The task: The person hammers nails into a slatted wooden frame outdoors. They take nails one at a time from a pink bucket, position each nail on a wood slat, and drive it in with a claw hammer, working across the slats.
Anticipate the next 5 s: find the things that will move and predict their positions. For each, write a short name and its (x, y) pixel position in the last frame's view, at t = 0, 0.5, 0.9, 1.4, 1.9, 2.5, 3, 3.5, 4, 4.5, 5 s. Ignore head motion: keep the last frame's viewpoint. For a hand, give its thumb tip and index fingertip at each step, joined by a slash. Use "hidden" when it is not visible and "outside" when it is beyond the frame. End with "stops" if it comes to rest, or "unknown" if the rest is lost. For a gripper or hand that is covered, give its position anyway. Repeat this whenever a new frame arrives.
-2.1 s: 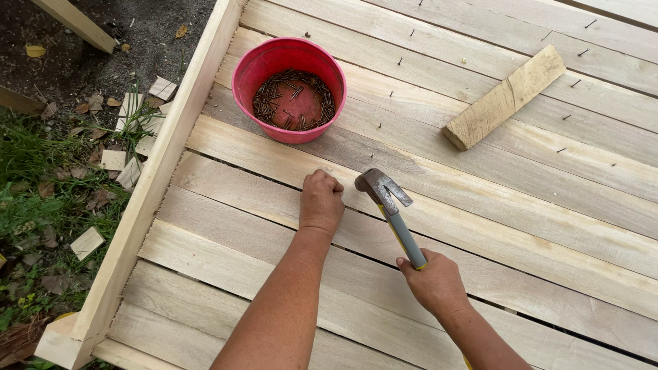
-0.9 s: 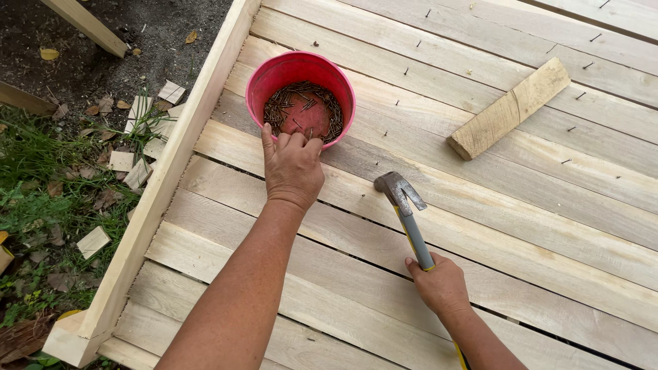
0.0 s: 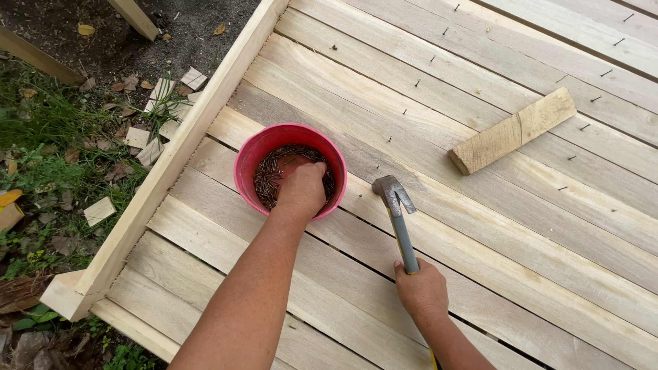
claw hammer: (401, 228) (402, 229) (404, 228) (406, 228) (407, 227) (405, 227) (399, 250) (388, 261) (388, 253) (386, 247) (385, 244)
small metal nail: hidden hidden (326, 183) (315, 183) (346, 208) (325, 224) (341, 221) stops
left hand: (314, 189)/(323, 176) (327, 195)/(338, 180) (327, 185)/(329, 183) (314, 176)/(323, 171) (346, 210)/(349, 204) (326, 223)/(325, 220) (343, 218)/(342, 217) (342, 221)/(341, 217) (339, 222)/(340, 220) (326, 224)/(329, 222) (327, 222)/(329, 220)
right hand: (395, 263)/(402, 272) (397, 264)/(404, 271) (399, 264)/(406, 275) (401, 262)/(408, 271) (400, 262)/(408, 271) (400, 266)/(412, 278) (398, 288)/(409, 303) (392, 298)/(404, 306) (388, 292)/(403, 303) (391, 287)/(403, 296) (388, 286)/(400, 297)

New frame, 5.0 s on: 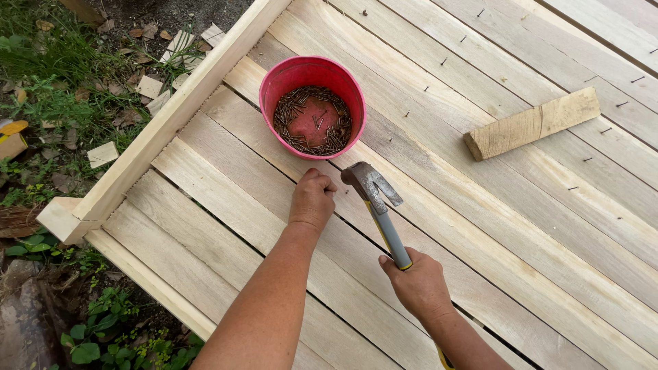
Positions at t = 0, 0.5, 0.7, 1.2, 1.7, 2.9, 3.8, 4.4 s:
claw hammer: (385, 222) (392, 227) (386, 226) (393, 215) (392, 220) (393, 212) (393, 242) (386, 257)
small metal nail: hidden hidden hidden hidden hidden (335, 142) (325, 219) (327, 221)
left hand: (330, 194)/(332, 192) (328, 193)/(331, 191) (330, 192)/(331, 191) (323, 145)/(323, 127) (326, 145)/(338, 136) (340, 140)/(341, 138) (325, 216)/(326, 213) (326, 218)/(326, 219)
right hand: (382, 263)/(392, 276) (383, 258)/(392, 273) (385, 267)/(395, 280) (394, 252)/(401, 264) (395, 252)/(400, 267) (396, 252)/(403, 261) (393, 277)/(405, 291) (387, 292)/(400, 304)

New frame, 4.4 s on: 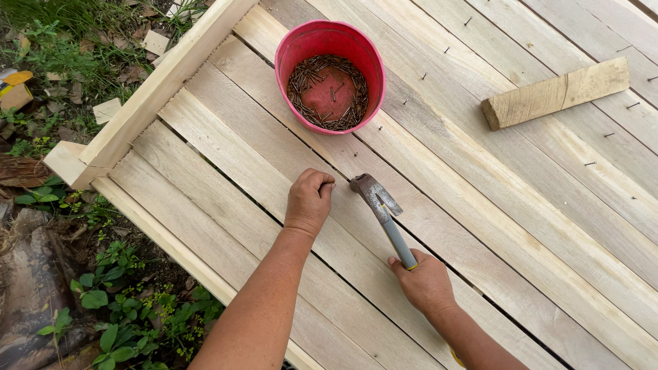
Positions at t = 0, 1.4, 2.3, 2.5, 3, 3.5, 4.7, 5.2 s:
claw hammer: (390, 226) (382, 229) (376, 217) (387, 225) (376, 202) (369, 201) stops
pink bucket of nails: (329, 77) (329, 77) (329, 77) (329, 77) (332, 79) (281, 122) stops
left hand: (332, 183)/(332, 184) (319, 187)/(321, 188) (318, 190)/(321, 188) (321, 190)/(322, 191) (328, 115)/(327, 113) (314, 150)/(328, 122) (282, 130)/(291, 131) (287, 134)/(287, 130)
right hand: (388, 260)/(400, 272) (375, 254)/(385, 268) (376, 257)/(389, 272) (378, 255)/(390, 273) (379, 237)/(393, 249) (380, 229)/(386, 244) (389, 229)/(393, 243) (385, 228)/(393, 241)

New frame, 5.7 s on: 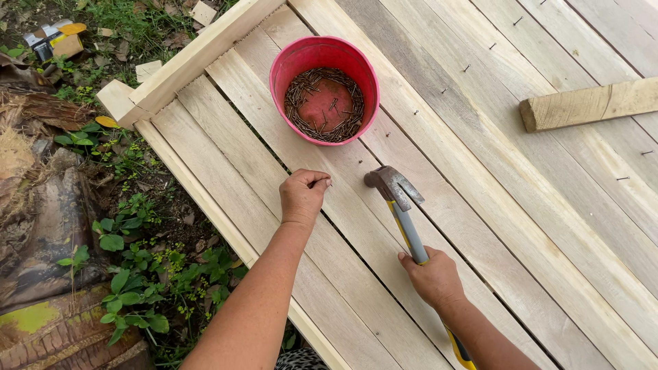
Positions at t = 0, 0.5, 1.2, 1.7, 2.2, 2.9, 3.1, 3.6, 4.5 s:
claw hammer: (403, 220) (395, 229) (386, 219) (374, 218) (377, 223) (379, 215) (370, 216) (368, 212) (370, 205)
left hand: (327, 179)/(328, 177) (327, 178)/(326, 176) (332, 185)/(331, 184) (326, 187)/(328, 180) (309, 185)/(315, 180) (309, 185)/(316, 180) (308, 185)/(316, 180) (311, 185)/(318, 178) (319, 132)/(324, 127)
right hand: (398, 255)/(410, 267) (395, 261)/(407, 274) (380, 255)/(392, 268) (377, 256)/(390, 267) (375, 252)/(385, 262) (379, 250)/(391, 265) (377, 255)/(387, 265) (375, 255)/(390, 267) (381, 240)/(389, 247)

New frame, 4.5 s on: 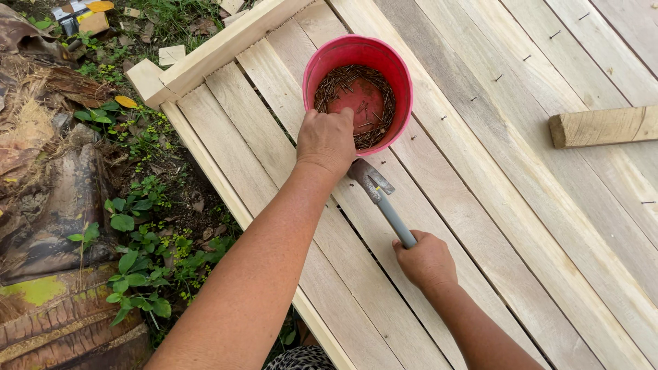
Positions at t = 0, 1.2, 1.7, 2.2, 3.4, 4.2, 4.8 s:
claw hammer: (386, 208) (385, 209) (393, 205) (374, 232) (384, 240) (383, 232) (379, 232)
pink bucket of nails: (357, 95) (330, 110) stops
small metal nail: hidden (365, 123) (330, 118) (310, 204) (322, 207) (326, 203) (321, 207)
left hand: (343, 129)/(347, 124) (365, 119)/(363, 121) (327, 111)/(329, 106) (311, 199)/(312, 196) (324, 205)/(323, 204) (325, 202)/(323, 201) (305, 202)/(304, 198)
right hand: (394, 244)/(401, 251) (395, 243)/(400, 255) (391, 243)/(405, 250) (381, 269)/(396, 281) (382, 280)/(397, 290) (377, 269)/(392, 280) (376, 270)/(390, 275)

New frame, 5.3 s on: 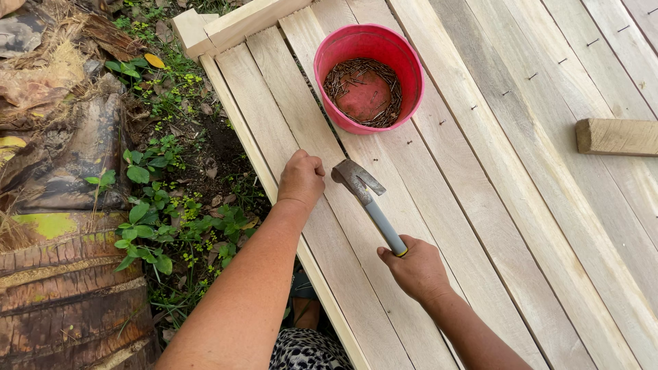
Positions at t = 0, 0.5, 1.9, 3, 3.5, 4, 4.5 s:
claw hammer: (373, 211) (383, 206) (393, 197) (397, 209) (397, 205) stops
left hand: (319, 178)/(320, 178) (320, 175)/(321, 175) (340, 109)/(340, 106) (383, 136)/(395, 135) (380, 106)/(385, 109) (375, 111)/(378, 111) (374, 138)/(374, 131)
right hand: (377, 253)/(392, 265) (382, 245)/(393, 259) (405, 232)/(413, 236) (411, 236)/(414, 244) (413, 232)/(415, 239) stops

